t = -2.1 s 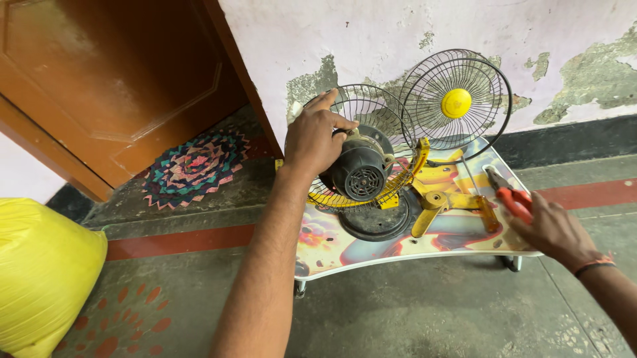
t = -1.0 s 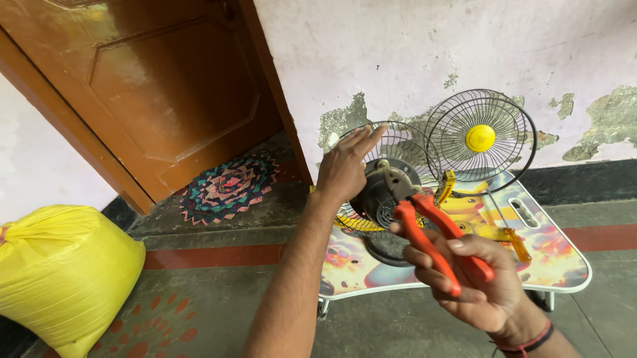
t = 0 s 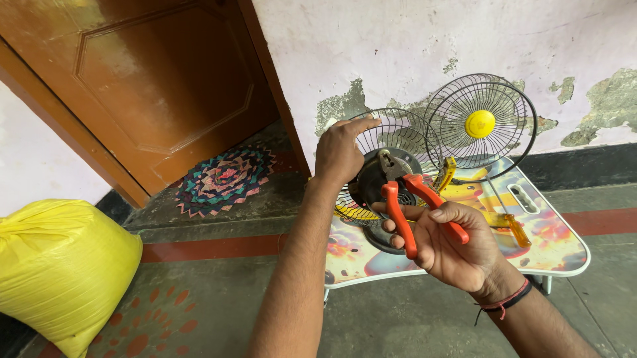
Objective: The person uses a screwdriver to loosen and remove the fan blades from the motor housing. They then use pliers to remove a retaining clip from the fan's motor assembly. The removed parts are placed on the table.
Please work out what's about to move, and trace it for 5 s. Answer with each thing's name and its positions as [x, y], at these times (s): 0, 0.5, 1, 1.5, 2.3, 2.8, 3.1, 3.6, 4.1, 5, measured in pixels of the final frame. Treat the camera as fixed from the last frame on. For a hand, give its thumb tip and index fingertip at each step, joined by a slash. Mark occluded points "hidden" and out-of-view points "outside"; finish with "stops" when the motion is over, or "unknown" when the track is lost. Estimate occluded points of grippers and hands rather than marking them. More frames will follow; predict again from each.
red-handled pliers: [403, 185] [405, 185] [407, 188] [406, 197] [409, 207] [407, 207] [406, 206] [410, 207] [411, 205] [412, 201]
left hand: [349, 142]/[376, 121] [350, 143]/[375, 123] [363, 162]/[355, 113] [361, 168]/[362, 111] [367, 160]/[363, 111] [366, 161]/[362, 110] [365, 161]/[362, 111] [363, 157]/[362, 111] [359, 156]/[360, 108] [353, 155]/[358, 110]
right hand: [435, 214]/[390, 184] [439, 215]/[385, 199] [439, 219]/[386, 204] [431, 231]/[391, 213] [440, 259]/[385, 228] [439, 258]/[379, 225] [442, 254]/[382, 226] [442, 251]/[389, 225] [448, 250]/[388, 222] [440, 240]/[394, 221]

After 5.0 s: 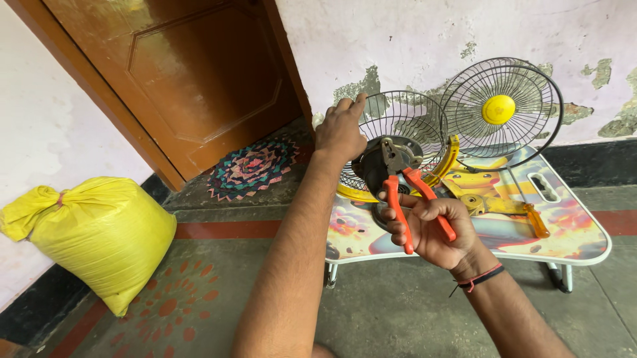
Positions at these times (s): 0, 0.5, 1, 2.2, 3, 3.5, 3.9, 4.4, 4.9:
red-handled pliers: [401, 178] [402, 179] [401, 184] [404, 185] [403, 186] [392, 187] [403, 187] [392, 189] [404, 185]
right hand: [425, 215]/[385, 197] [429, 216]/[377, 190] [429, 223]/[376, 191] [433, 225]/[381, 192] [433, 225]/[376, 190] [400, 231]/[373, 202] [433, 227]/[377, 195] [402, 230]/[368, 203] [433, 223]/[383, 192]

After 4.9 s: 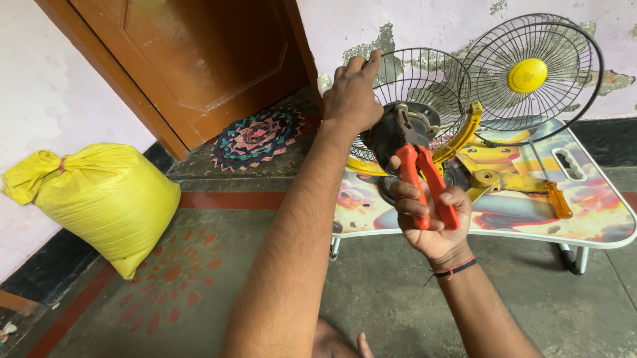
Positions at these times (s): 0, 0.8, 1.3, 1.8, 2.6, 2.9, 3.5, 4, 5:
red-handled pliers: [415, 155] [415, 157] [405, 158] [412, 157] [439, 198] [458, 179] [451, 173] stops
left hand: [368, 106]/[377, 51] [367, 106]/[378, 53] [366, 106]/[375, 54] [366, 106]/[377, 52] [366, 103]/[376, 47] [364, 97]/[374, 52] [358, 98]/[371, 51] [359, 101]/[370, 54] [362, 104]/[370, 52]
right hand: [446, 197]/[391, 162] [446, 198]/[386, 161] [424, 197]/[376, 172] [438, 199]/[386, 167] [445, 251]/[421, 206] [485, 237]/[428, 198] [490, 216]/[434, 189] [476, 221]/[425, 195] [480, 223]/[417, 192]

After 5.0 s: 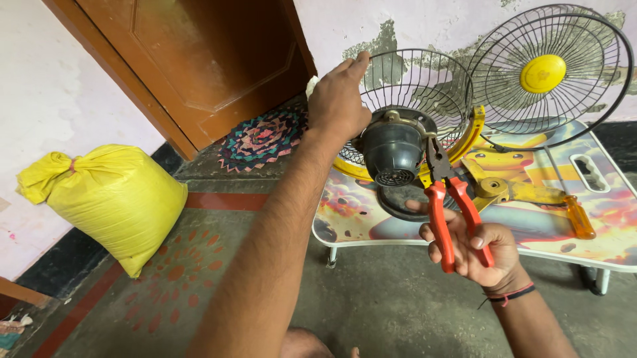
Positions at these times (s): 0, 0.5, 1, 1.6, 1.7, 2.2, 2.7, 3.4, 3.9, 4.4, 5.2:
red-handled pliers: [446, 189] [447, 192] [447, 194] [448, 197] [446, 196] [445, 195] [449, 195] [438, 193] [448, 193] [450, 190] [436, 202]
left hand: [355, 110]/[363, 53] [356, 111]/[365, 58] [354, 111]/[365, 61] [433, 98]/[408, 20] [455, 98]/[431, 26] [449, 92]/[424, 72] [450, 93]/[424, 73] [445, 94]/[421, 73] stops
right hand: [481, 245]/[414, 206] [482, 242]/[418, 203] [484, 247]/[418, 203] [466, 247]/[425, 203] [463, 250]/[425, 205] [472, 252]/[432, 196] [479, 249]/[432, 203] [446, 251]/[428, 208] [486, 244]/[417, 211] [491, 239]/[426, 205] [445, 253]/[426, 202]

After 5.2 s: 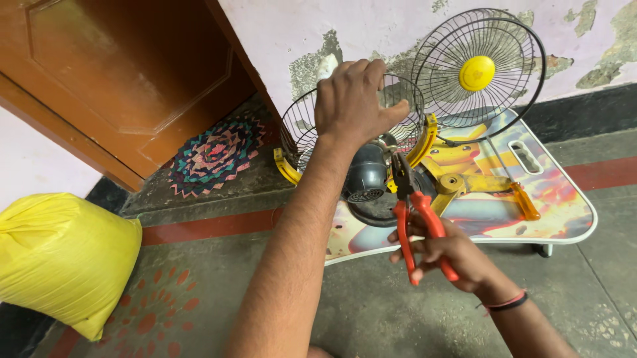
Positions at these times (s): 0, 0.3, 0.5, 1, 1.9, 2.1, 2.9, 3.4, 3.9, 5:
red-handled pliers: [410, 205] [417, 197] [416, 194] [412, 194] [418, 193] [418, 194] [426, 234] [344, 258] [325, 216] [331, 208]
left hand: [401, 104]/[375, 83] [401, 101]/[375, 80] [402, 101]/[375, 80] [401, 101]/[375, 80] [402, 102]/[374, 84] [404, 101]/[377, 82] [449, 256]/[450, 232] [366, 295]/[364, 258] [328, 263]/[342, 238] [326, 254]/[338, 214]
right hand: [427, 254]/[401, 206] [457, 241]/[399, 212] [459, 235]/[397, 205] [438, 241]/[400, 203] [454, 236]/[399, 205] [425, 241]/[421, 228] [422, 287]/[429, 242] [308, 89]/[310, 41] [306, 87]/[339, 87] [307, 86]/[337, 83]

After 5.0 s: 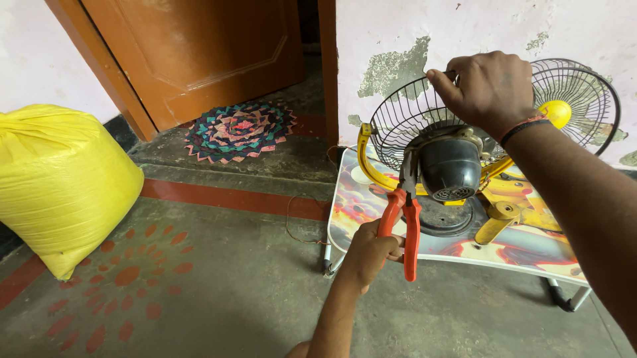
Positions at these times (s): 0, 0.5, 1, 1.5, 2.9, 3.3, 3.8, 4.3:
left hand: [394, 248]/[403, 213] [397, 250]/[403, 203] [402, 247]/[412, 217] [398, 249]/[421, 206] [403, 242]/[415, 213] [383, 239]/[408, 201] [394, 245]/[401, 199] [409, 237]/[409, 213]

